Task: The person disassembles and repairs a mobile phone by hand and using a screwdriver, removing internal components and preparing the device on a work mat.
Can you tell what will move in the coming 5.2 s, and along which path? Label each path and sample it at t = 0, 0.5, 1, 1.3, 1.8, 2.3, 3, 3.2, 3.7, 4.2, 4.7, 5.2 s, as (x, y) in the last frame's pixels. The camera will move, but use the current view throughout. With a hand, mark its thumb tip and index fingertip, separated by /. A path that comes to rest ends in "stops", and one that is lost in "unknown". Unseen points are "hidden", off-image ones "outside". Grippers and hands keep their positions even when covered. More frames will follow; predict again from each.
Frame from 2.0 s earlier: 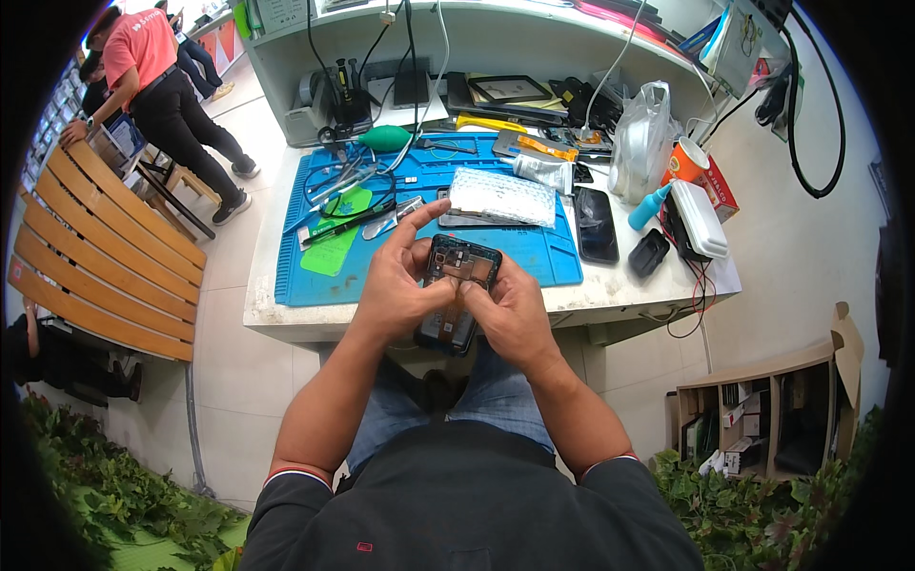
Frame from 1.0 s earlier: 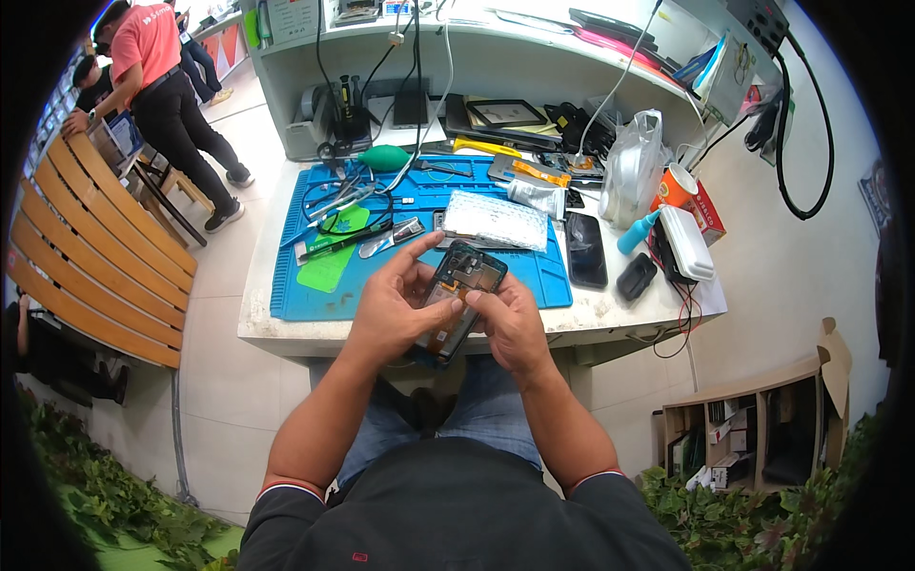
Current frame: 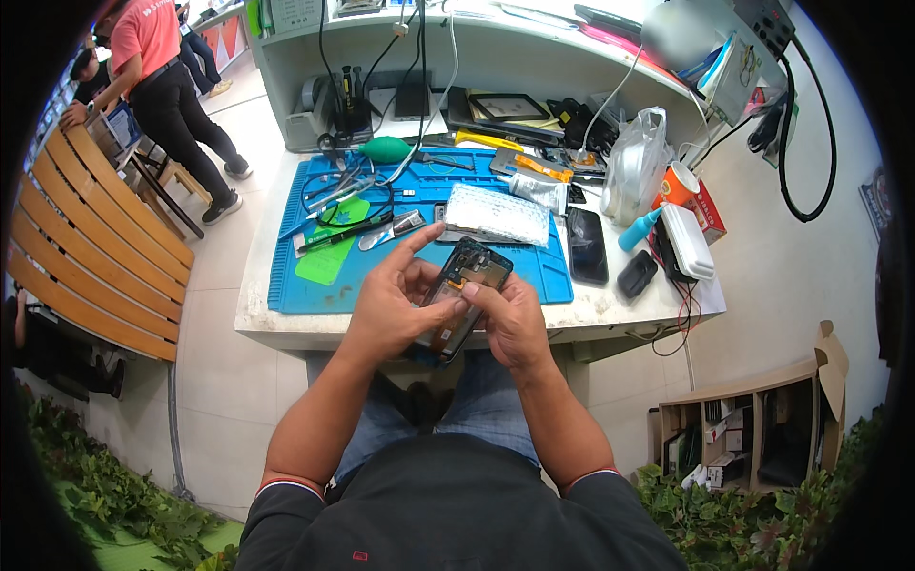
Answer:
opened smartphone with exposed internals: (459, 298) (457, 296) (450, 297) (441, 308) (440, 312) (438, 313) (444, 306) (443, 309) (443, 310) (447, 304) stops
left hand: (462, 304)/(438, 226) (458, 306)/(433, 228) (447, 297)/(423, 225) (448, 300)/(434, 225) (441, 294)/(435, 232) (440, 292)/(431, 232) (441, 298)/(431, 226) (442, 304)/(441, 254) (435, 311)/(441, 283) (432, 311)/(444, 297) (430, 307)/(448, 293) (424, 305)/(442, 290)
right hand: (469, 281)/(464, 271) (465, 291)/(458, 273) (446, 317)/(451, 263) (440, 322)/(442, 264) (441, 323)/(439, 271) (438, 324)/(436, 278) (439, 325)/(441, 268) (440, 323)/(443, 273) (439, 325)/(441, 278) (443, 319)/(448, 279) (447, 317)/(451, 278) (451, 299)/(449, 279)

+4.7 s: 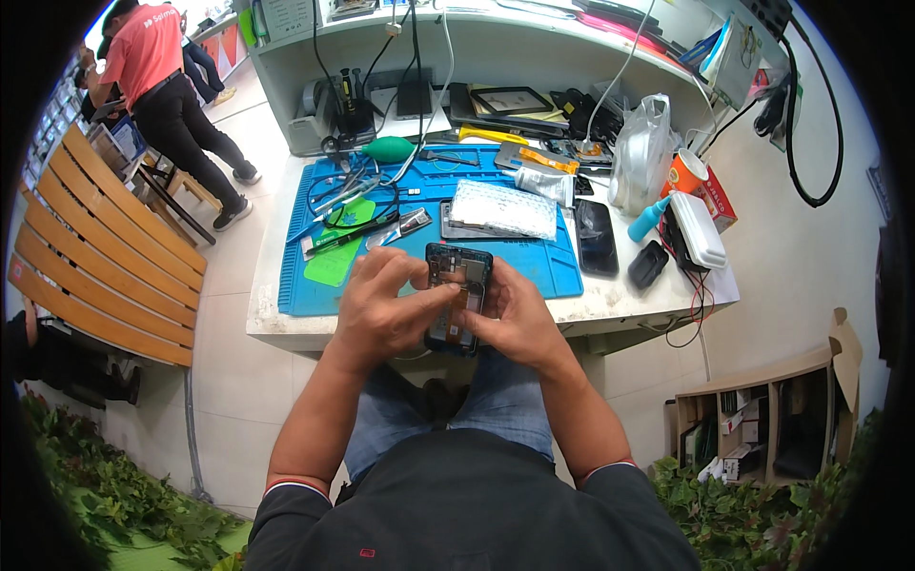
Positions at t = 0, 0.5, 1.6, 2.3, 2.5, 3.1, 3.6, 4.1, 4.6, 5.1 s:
left hand: (438, 305)/(455, 290) (432, 303)/(449, 287) (435, 305)/(455, 283) (458, 287)/(450, 237) (460, 284)/(449, 233) (465, 283)/(452, 235) (463, 290)/(452, 234) (462, 286)/(451, 234) (462, 291)/(447, 226) (465, 291)/(446, 223)
right hand: (455, 314)/(458, 275) (458, 296)/(456, 276) (460, 290)/(454, 267) (463, 292)/(455, 264) stops

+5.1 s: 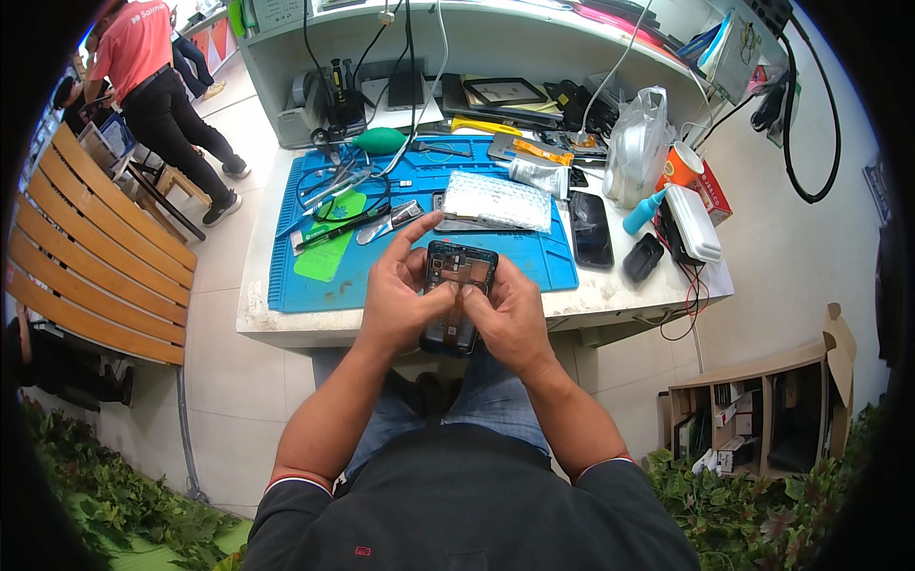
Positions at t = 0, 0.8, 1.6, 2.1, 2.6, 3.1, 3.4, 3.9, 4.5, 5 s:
left hand: (459, 285)/(439, 215) (453, 298)/(434, 203) (455, 295)/(436, 205) (453, 291)/(434, 206) (449, 299)/(429, 211) (450, 304)/(428, 212) (447, 303)/(427, 213) (448, 297)/(425, 213) (444, 289)/(425, 238) (448, 295)/(446, 286)

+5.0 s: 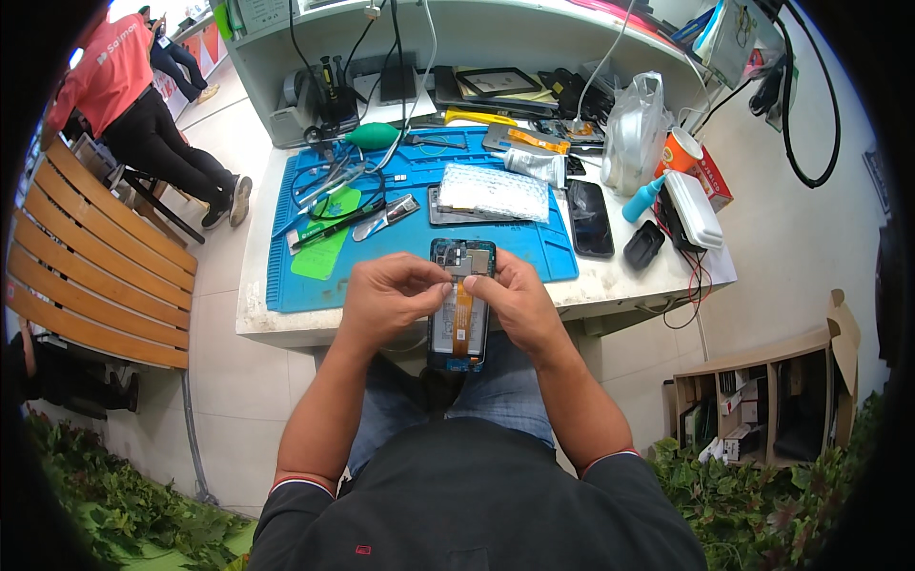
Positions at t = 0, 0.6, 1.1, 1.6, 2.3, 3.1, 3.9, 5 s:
left hand: (446, 290)/(443, 280) (442, 291)/(447, 281) (444, 288)/(433, 253) (447, 289)/(443, 268) (439, 304)/(451, 285) (424, 311)/(453, 296) (452, 297)/(450, 279) (446, 302)/(447, 280)
right hand: (466, 276)/(452, 263) (460, 274)/(453, 266) (460, 275)/(455, 265) (463, 275)/(458, 261) (463, 284)/(454, 265) (454, 295)/(444, 273) (454, 296)/(450, 282) (462, 288)/(448, 279)

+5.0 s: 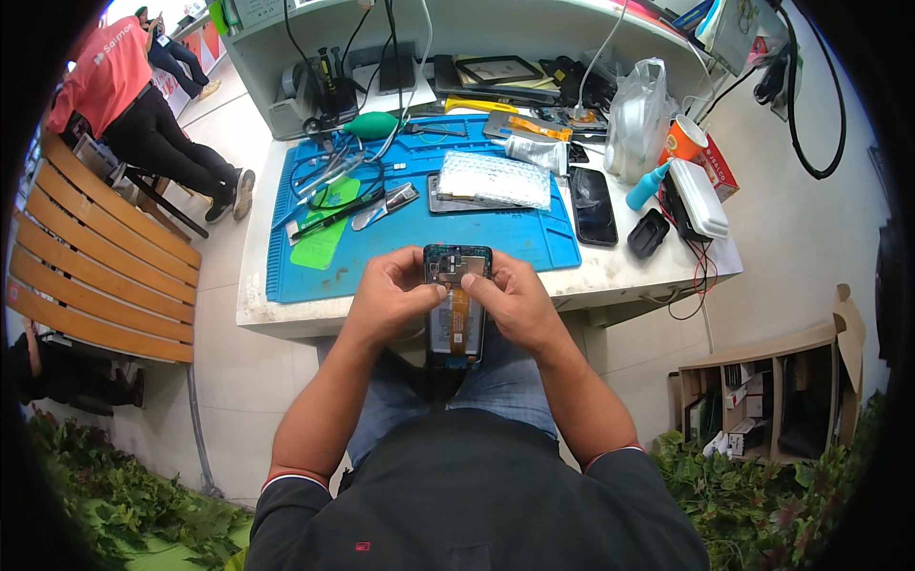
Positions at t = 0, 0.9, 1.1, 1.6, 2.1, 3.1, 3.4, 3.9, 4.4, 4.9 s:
opened smartphone with exposed internals: (456, 304) (460, 301) (465, 297) (444, 271) (451, 256) (438, 266) (437, 268) (445, 280) (457, 283) (461, 294)
left hand: (446, 290)/(448, 268) (439, 287)/(440, 279) (442, 286)/(443, 278) (420, 269)/(420, 257) (423, 278)/(421, 252) (423, 279)/(419, 246) (421, 276)/(417, 240) (432, 287)/(428, 251) (408, 254)/(384, 192) (431, 257)/(436, 180)
right hand: (462, 276)/(448, 267) (472, 268)/(451, 260) (478, 262)/(457, 254) (469, 281)/(455, 275) (476, 268)/(460, 260) (463, 281)/(458, 278) (466, 280)/(454, 278) (469, 240)/(450, 243) (467, 245)/(456, 248) (460, 267)/(465, 270)

